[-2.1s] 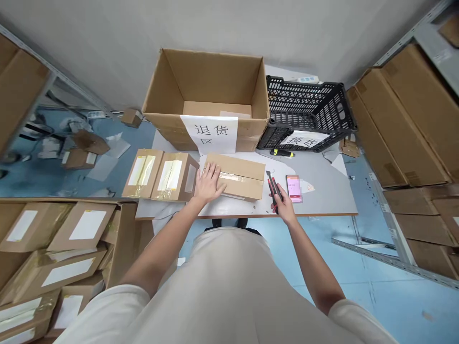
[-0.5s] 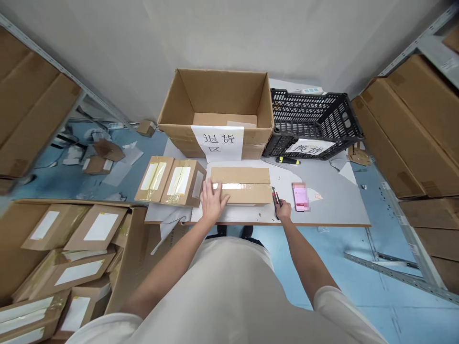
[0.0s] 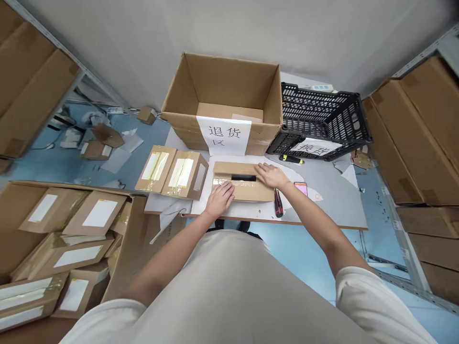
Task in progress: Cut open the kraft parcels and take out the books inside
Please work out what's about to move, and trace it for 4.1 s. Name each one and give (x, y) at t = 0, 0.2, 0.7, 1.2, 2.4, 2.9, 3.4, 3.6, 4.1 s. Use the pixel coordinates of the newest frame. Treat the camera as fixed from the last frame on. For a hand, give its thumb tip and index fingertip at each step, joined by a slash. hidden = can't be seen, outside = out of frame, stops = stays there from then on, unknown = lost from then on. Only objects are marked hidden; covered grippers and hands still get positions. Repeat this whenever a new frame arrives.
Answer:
larger kraft parcel: (243, 182) (243, 176) (244, 177) (243, 184) (248, 179) (247, 178) (249, 180) (250, 178) (236, 162)
black and orange book: hidden hidden hidden hidden hidden hidden (244, 183) (249, 179) (264, 179)
white foam wrap: hidden (241, 171) (241, 171) (241, 171) (241, 171) (242, 175) (243, 178) (249, 177) (261, 180)
left hand: (233, 197)/(235, 189) (234, 193)/(235, 183) (236, 194)/(236, 187) (232, 216)/(237, 215) (233, 200)/(216, 171) (208, 175)/(207, 172) (211, 184)/(216, 173) (218, 187)/(219, 175) (224, 168)/(229, 164)
right hand: (257, 173)/(257, 163) (260, 154)/(262, 148) (252, 173)/(247, 168) (258, 218)/(250, 211) (266, 194)/(277, 172) unknown

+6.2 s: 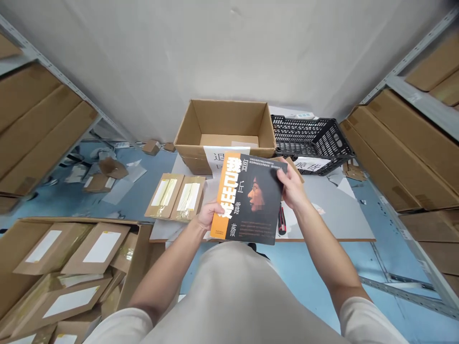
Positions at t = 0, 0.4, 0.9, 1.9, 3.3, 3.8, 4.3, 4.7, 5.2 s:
larger kraft parcel: (288, 168) (288, 168) (288, 168) (288, 168) (288, 168) (288, 168) (265, 181) (281, 194) outside
black and orange book: (249, 199) (261, 187) (256, 190) (271, 197) (242, 135) (237, 140) hidden hidden hidden
white foam wrap: hidden (220, 196) (220, 196) (220, 196) (220, 196) (220, 196) (220, 196) (223, 184) (300, 229)
left hand: (225, 210)/(236, 195) (232, 206)/(232, 201) (247, 199)/(257, 198) (249, 206)/(253, 199) (205, 210)/(206, 210) (226, 217)/(210, 208) (239, 211)/(236, 200) (238, 222)/(233, 205) (336, 308)/(346, 285)
right hand: (280, 173)/(277, 160) (289, 161)/(288, 160) (283, 158)/(279, 151) (285, 150)/(279, 145) (249, 123)/(249, 122) (335, 164)/(341, 160) (278, 193)/(280, 186) (313, 244)/(313, 227) outside

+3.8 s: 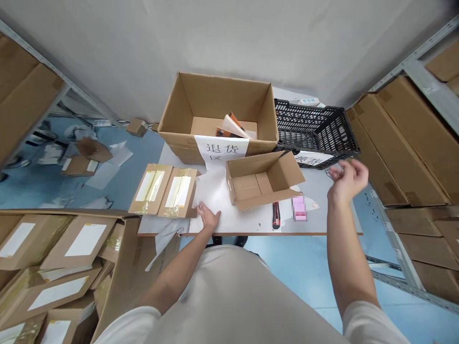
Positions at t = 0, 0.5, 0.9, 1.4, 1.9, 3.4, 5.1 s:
larger kraft parcel: (261, 180) (262, 181) (280, 201) outside (319, 334) hidden hidden
white foam wrap: (214, 191) (214, 191) (217, 182) (296, 228) (318, 261) hidden (295, 264)
small taped kraft parcel: (179, 193) (179, 193) (179, 193) (179, 193) (179, 193) (203, 199) (240, 204)
left hand: (219, 212)/(202, 202) (234, 207)/(230, 195) (233, 224)/(228, 205) (325, 304)/(335, 282) (335, 279)/(335, 277) (190, 218)/(184, 210) unknown
right hand: (344, 164)/(350, 160) (276, 190)/(278, 181) (311, 250)/(311, 230) outside outside (222, 192)/(225, 183) (264, 214)/(261, 208)

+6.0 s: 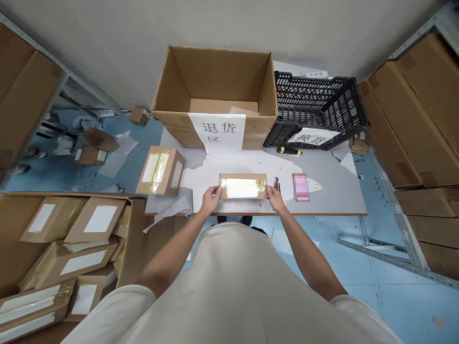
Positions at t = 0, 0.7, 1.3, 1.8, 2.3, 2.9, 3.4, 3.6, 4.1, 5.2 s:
red and black utility knife: (277, 187) (277, 187) (277, 187) (277, 187) (277, 192) (236, 181) (233, 183) (243, 185) (282, 190) (276, 192)
left hand: (221, 190)/(221, 188) (220, 193)/(218, 183) (216, 196)/(216, 188) (218, 188)/(219, 189) (224, 186)/(215, 177) (225, 194)/(232, 190) (225, 197)/(232, 193) (225, 197)/(232, 194) (227, 197)/(232, 193) (243, 195)/(237, 170)
right hand: (267, 188)/(263, 187) (263, 194)/(262, 184) (261, 195)/(259, 188) (262, 191)/(261, 198) (275, 195)/(281, 191) (244, 187)/(235, 177) (244, 187)/(231, 180) (257, 188)/(242, 182) (300, 198)/(282, 189) (277, 198)/(279, 187)

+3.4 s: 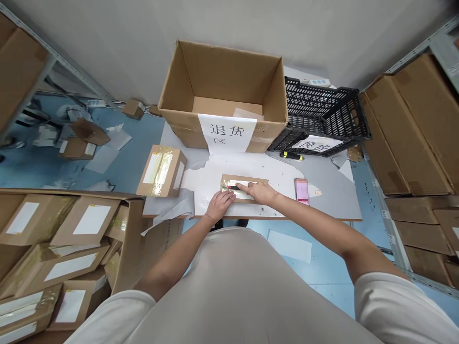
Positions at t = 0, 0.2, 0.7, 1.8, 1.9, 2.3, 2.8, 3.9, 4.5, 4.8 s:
red and black utility knife: (240, 188) (251, 191) (288, 196) (284, 197) (284, 197) (283, 197) (284, 197) (287, 212) (266, 172) (274, 194)
left hand: (230, 201)/(236, 197) (230, 202)/(237, 198) (232, 201)/(237, 197) (248, 200)/(243, 174) (248, 200)/(243, 174) (248, 200)/(243, 174) (248, 199)/(242, 174) (239, 183)/(235, 169) (237, 205)/(232, 200) (240, 190)/(230, 169)
right hand: (251, 192)/(237, 185) (264, 193)/(248, 187) (305, 204)/(287, 195) (283, 204)/(283, 193) (282, 204)/(283, 193) (281, 204)/(282, 193) (283, 203)/(283, 193) (287, 213)/(284, 209) (264, 173)/(263, 171) (271, 197)/(269, 196)

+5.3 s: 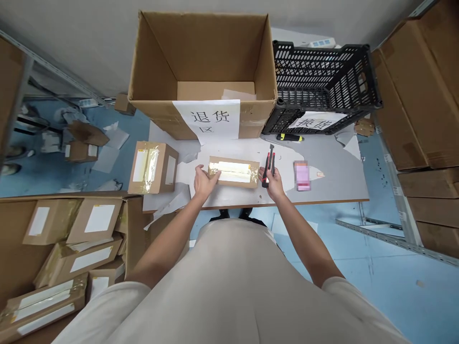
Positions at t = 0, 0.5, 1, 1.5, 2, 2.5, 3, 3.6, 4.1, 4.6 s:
red and black utility knife: (269, 166) (269, 183) (271, 187) (284, 192) (268, 172) (267, 167) (266, 185) (263, 160) (228, 161) (238, 161)
small taped kraft parcel: (234, 172) (238, 171) (238, 171) (237, 173) (236, 173) (236, 176) (236, 177) (235, 163) stops
left hand: (219, 171)/(207, 163) (234, 186)/(231, 159) (234, 181)/(231, 158) (233, 183)/(225, 156) (217, 177)/(215, 175) (219, 164)/(213, 176) (221, 195)/(217, 183) (225, 172)/(223, 162) (228, 174)/(236, 171) (228, 173)/(235, 171)
right hand: (268, 170)/(268, 168) (270, 189)/(272, 177) (273, 194)/(270, 180) (281, 195)/(280, 188) (268, 175)/(268, 174) (265, 167)/(267, 169) (265, 187)/(267, 186) (261, 167)/(264, 162) (235, 166)/(225, 157) (247, 161)/(232, 158)

